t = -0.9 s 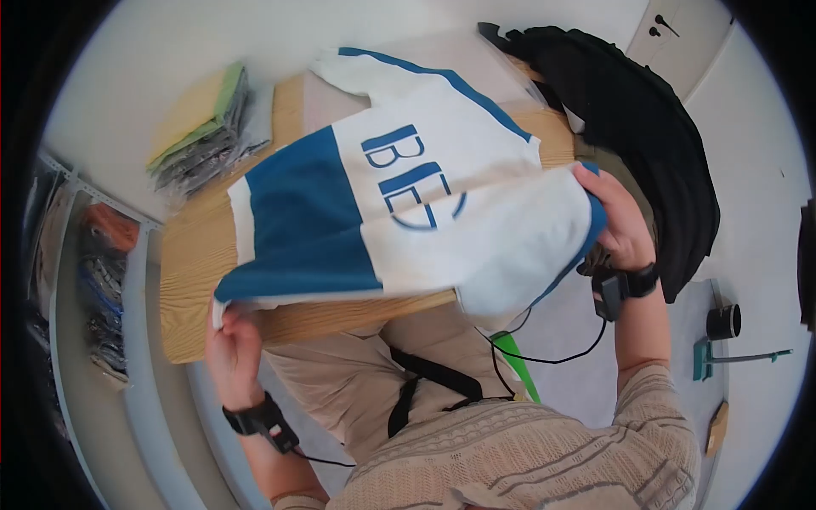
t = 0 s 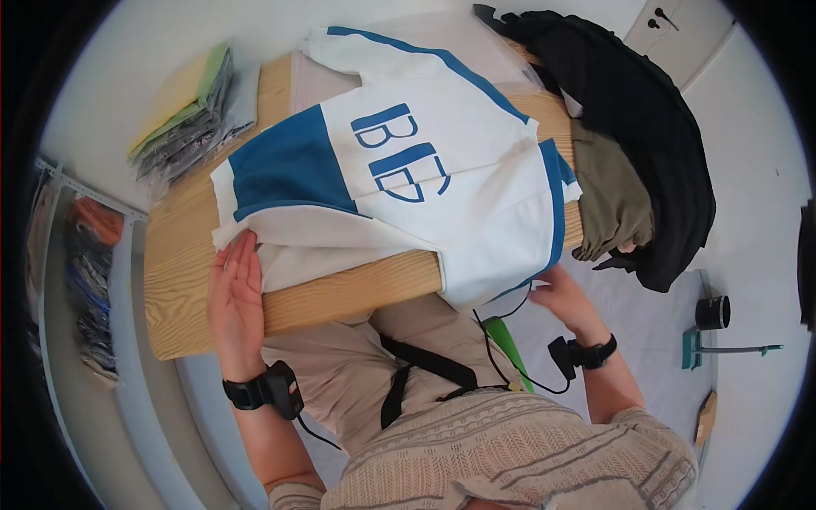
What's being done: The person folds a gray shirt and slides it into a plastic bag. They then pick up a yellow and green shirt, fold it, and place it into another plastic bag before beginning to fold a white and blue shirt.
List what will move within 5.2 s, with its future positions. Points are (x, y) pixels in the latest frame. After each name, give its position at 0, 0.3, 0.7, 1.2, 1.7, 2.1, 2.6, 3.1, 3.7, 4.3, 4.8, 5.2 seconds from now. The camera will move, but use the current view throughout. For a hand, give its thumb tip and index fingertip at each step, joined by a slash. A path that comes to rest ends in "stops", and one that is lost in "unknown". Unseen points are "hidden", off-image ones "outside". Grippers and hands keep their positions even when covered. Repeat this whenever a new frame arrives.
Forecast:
white and blue sweater: (402, 172) (395, 176) (397, 170) (382, 181) (377, 176) (365, 183) (383, 215) (410, 189) (405, 163) (423, 173) (430, 179) (420, 183)
left hand: (230, 260)/(230, 240) (228, 264)/(230, 241) (219, 281)/(218, 257) (232, 280)/(215, 266) (235, 240)/(218, 201) (180, 225)/(196, 205) (207, 288)/(220, 269) (195, 237)/(197, 204) (267, 220)/(260, 177) (282, 317)/(302, 276) (258, 327)/(286, 284) (245, 324)/(271, 285)
right hand: (533, 289)/(533, 272) (543, 294)/(522, 265) (567, 102)/(548, 99) (562, 168)/(561, 165) (556, 174)/(551, 170) (571, 191)/(561, 176) (574, 216)/(580, 231) (549, 135)/(548, 125) (502, 81)/(502, 81) (580, 217)/(577, 199) (594, 202)/(598, 196) (568, 209)/(570, 200)

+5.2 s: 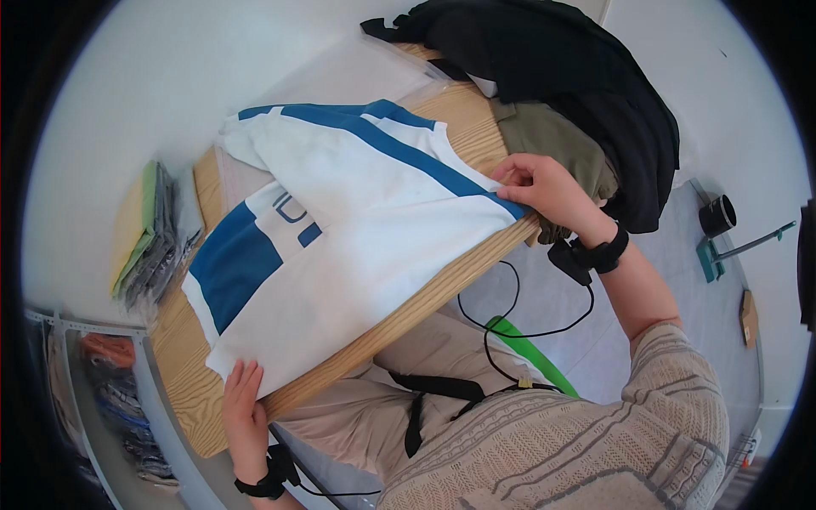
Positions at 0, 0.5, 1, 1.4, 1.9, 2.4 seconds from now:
white and blue sweater: (342, 236) (345, 238) (381, 224) (395, 207) (367, 226) (346, 235)
left hand: (251, 409)/(258, 370) (236, 390)/(245, 345) (394, 170)/(413, 153) (382, 135)/(384, 127) (292, 363)/(282, 316) (280, 404)/(275, 373)
right hand: (502, 195)/(501, 184) (502, 181)/(506, 177) (524, 203)/(524, 201) (514, 209)/(524, 207) (523, 206)/(526, 202) (523, 189)/(529, 184)

